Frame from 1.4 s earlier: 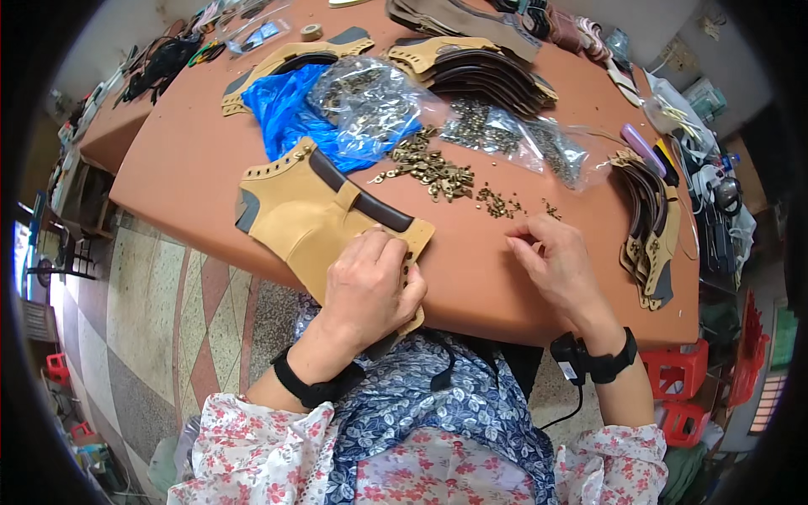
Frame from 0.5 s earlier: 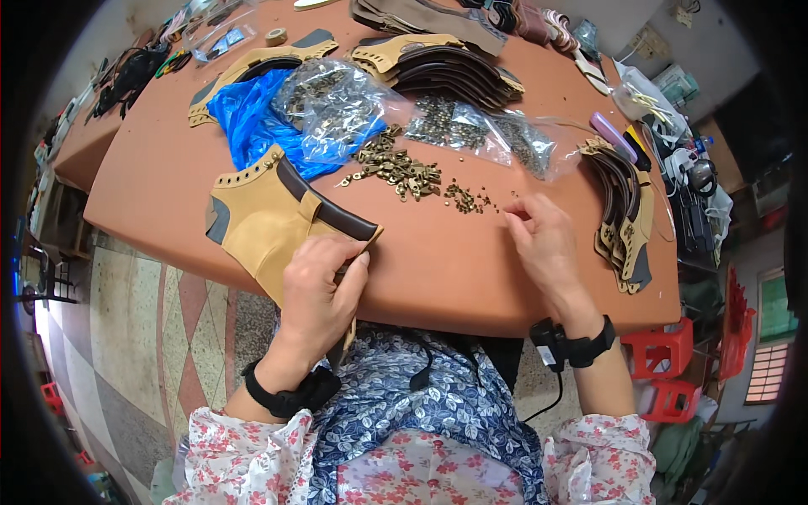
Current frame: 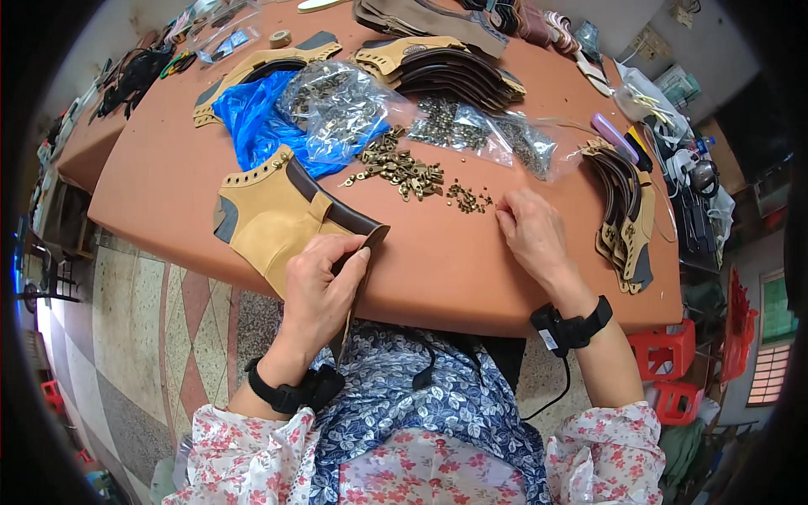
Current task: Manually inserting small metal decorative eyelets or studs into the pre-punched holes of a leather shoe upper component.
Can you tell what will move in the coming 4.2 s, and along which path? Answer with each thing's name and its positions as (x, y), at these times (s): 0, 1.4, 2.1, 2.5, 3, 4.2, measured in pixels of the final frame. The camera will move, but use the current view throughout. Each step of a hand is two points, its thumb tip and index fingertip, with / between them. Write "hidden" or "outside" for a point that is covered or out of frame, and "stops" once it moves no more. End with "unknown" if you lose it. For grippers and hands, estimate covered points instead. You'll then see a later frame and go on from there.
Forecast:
right hand: (503, 211)/(507, 208) (452, 251)/(456, 249) (382, 239)/(384, 235) (378, 239)/(384, 222) (378, 242)/(382, 239) (430, 224)/(430, 221)

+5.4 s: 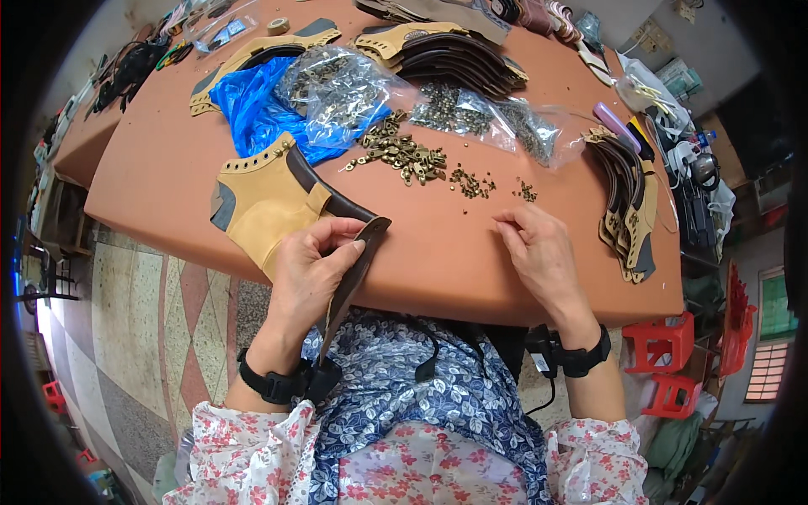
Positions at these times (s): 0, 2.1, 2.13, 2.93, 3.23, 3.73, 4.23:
tan leather shoe upper: (285, 221) (286, 220) (285, 221) (284, 222) (285, 223) (285, 223) (296, 243)
left hand: (359, 245)/(363, 229) (355, 248)/(361, 241) (354, 247)/(361, 241) (357, 248)/(362, 240) (356, 247)/(365, 241) (361, 251)/(370, 244) (384, 267)/(383, 252)
right hand: (502, 224)/(502, 221) (400, 256)/(398, 249) (396, 255)/(395, 249) (381, 244)/(383, 238) (381, 243)/(384, 237) (381, 241)/(384, 228) (463, 196)/(454, 194)

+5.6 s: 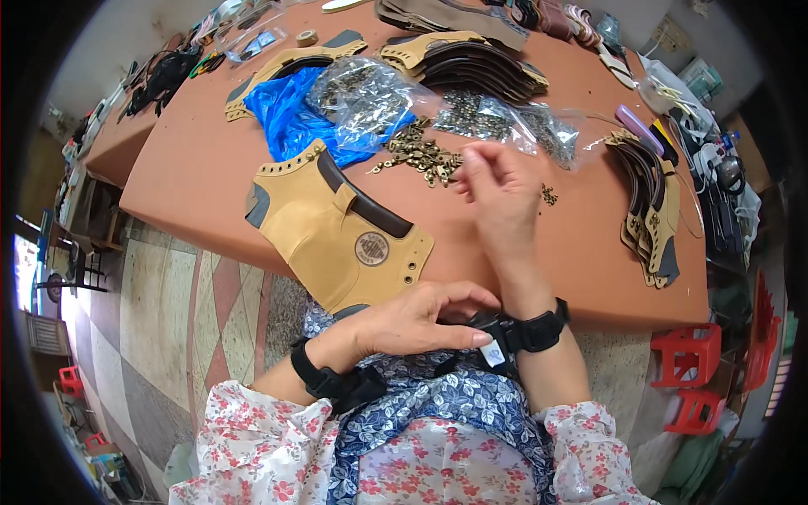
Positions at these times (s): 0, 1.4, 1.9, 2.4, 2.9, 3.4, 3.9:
left hand: (480, 341)/(494, 307) (406, 281)/(412, 245) (406, 278)/(415, 243) stops
right hand: (465, 152)/(462, 153) (514, 202)/(513, 198) (505, 206)/(500, 187) (511, 193)/(507, 186) (503, 189)/(500, 184) (438, 239)/(439, 248) (433, 235)/(441, 247)

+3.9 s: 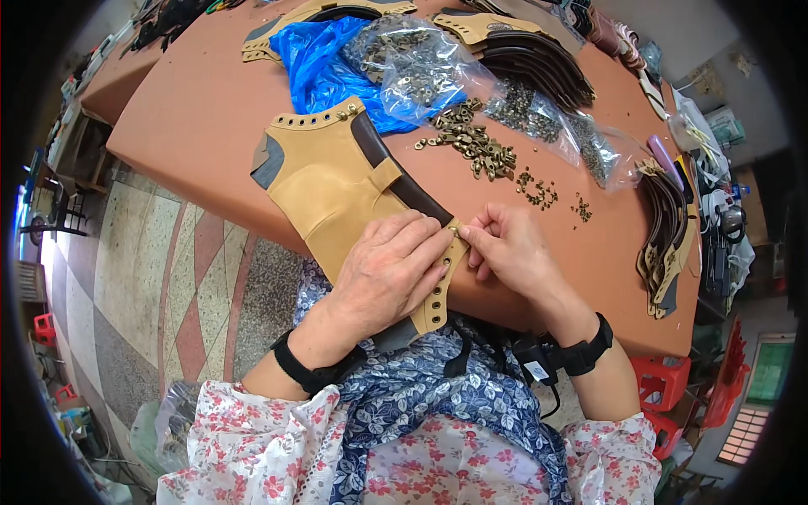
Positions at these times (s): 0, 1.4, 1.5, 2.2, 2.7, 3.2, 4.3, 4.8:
left hand: (436, 267)/(447, 235) (435, 264)/(454, 234) (436, 262)/(454, 233) (442, 233)/(447, 224) (442, 234)/(445, 226) (443, 235)/(446, 227) stops
right hand: (464, 228)/(470, 242) (476, 265)/(466, 232) (477, 265)/(467, 231) (474, 264)/(465, 231) (546, 215)/(546, 211) (524, 190)/(525, 190) (467, 238)/(472, 234) (471, 249)/(465, 232)

